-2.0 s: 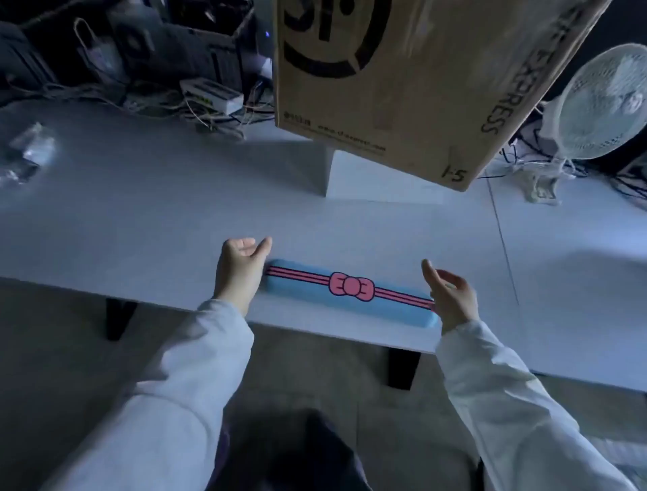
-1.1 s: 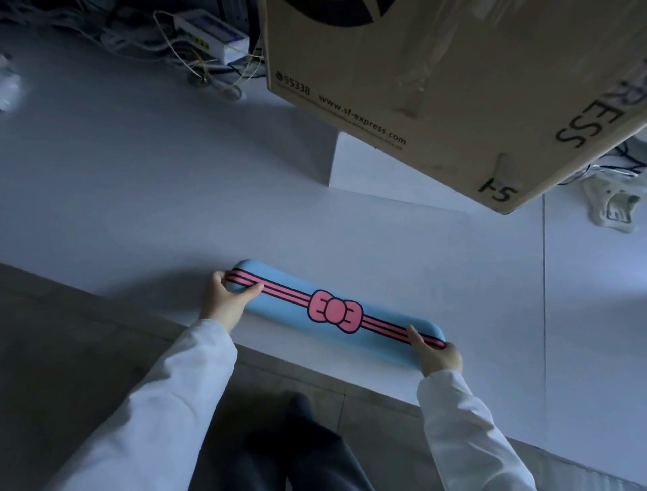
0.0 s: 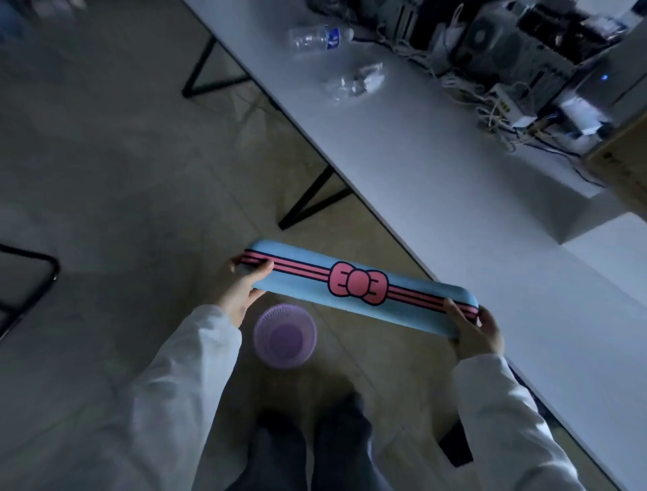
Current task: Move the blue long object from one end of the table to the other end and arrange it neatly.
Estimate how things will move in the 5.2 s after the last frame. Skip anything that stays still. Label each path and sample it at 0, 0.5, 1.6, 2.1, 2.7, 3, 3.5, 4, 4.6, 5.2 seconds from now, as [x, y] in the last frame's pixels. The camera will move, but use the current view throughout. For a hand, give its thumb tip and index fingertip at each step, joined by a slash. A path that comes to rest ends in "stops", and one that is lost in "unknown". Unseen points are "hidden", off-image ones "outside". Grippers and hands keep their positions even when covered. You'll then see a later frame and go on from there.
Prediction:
blue wrist rest with pink bow: [358, 285] [268, 260] [76, 151] [82, 90] [105, 20] outside outside outside outside outside
left hand: [274, 263]/[262, 253] [173, 263]/[160, 257] outside outside outside/[21, 6] outside outside outside outside outside
right hand: [443, 300]/[450, 305] [353, 247]/[362, 251] [152, 132]/[173, 137] [142, 69]/[168, 81] [153, 4]/[173, 19] outside outside outside outside outside

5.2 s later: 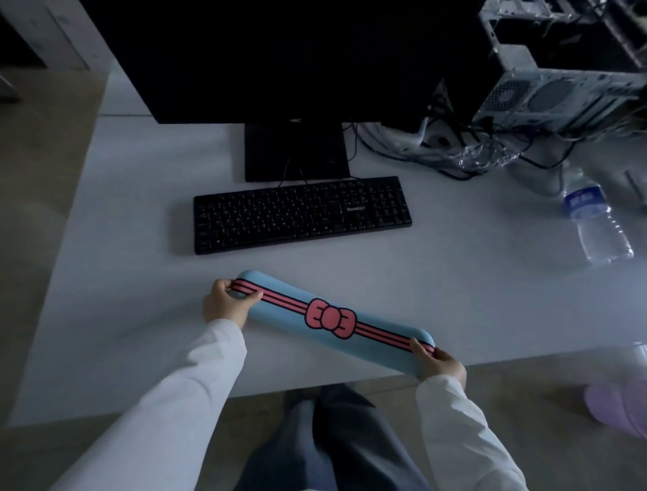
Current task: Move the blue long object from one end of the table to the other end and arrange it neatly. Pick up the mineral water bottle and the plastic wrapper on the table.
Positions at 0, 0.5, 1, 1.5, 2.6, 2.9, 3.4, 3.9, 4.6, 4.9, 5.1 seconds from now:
blue wrist rest with pink bow: [331, 321] [329, 323] [331, 319] [329, 294] [326, 293] [325, 291] [308, 285] [308, 285] hidden hidden hidden
left hand: [261, 291]/[235, 287] [252, 278]/[224, 280] [258, 298]/[236, 288] [250, 298]/[226, 297] [294, 279]/[287, 263] [245, 304]/[228, 287] [381, 279]/[381, 262] [592, 272]/[572, 254] [631, 216]/[579, 208] [633, 209]/[582, 209] [640, 209]/[591, 215]
right hand: [415, 339]/[418, 348] [413, 343]/[434, 355] [411, 331]/[417, 338] [404, 274]/[418, 273] [353, 275]/[355, 258] [407, 272]/[412, 254] [535, 295]/[545, 285] outside outside outside outside

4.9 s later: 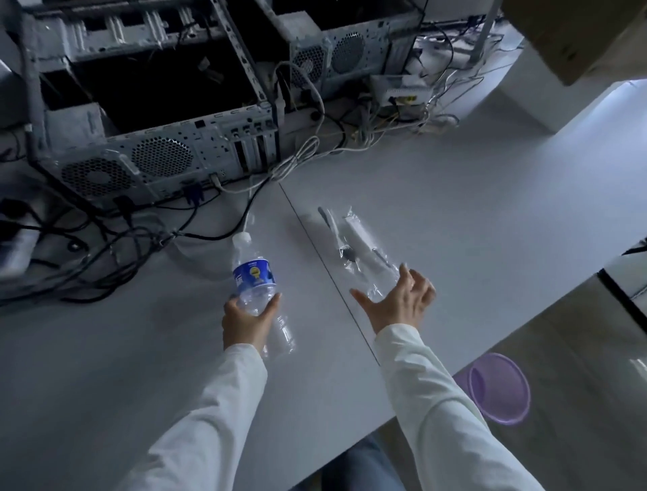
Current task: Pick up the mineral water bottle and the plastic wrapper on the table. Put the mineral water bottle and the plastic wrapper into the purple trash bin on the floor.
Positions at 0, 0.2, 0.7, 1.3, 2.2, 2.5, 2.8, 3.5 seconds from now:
clear water bottle with blue label: [261, 297] [272, 294] [286, 282] [312, 278] [577, 362] [609, 399] [545, 397] [484, 387]
clear plastic wrapper: [360, 253] [360, 253] [351, 245] [386, 253] outside outside [606, 454] [504, 404]
left hand: [282, 293]/[250, 295] [295, 286]/[268, 295] [305, 280]/[279, 282] [333, 276]/[310, 277] [627, 382]/[582, 355] outside/[619, 389] [578, 410]/[552, 386] [504, 377]/[488, 367]
right hand: [352, 288]/[404, 263] [351, 271]/[395, 241] [354, 266]/[373, 251] [386, 273]/[387, 276] outside outside [595, 451]/[604, 463] [519, 407]/[500, 407]

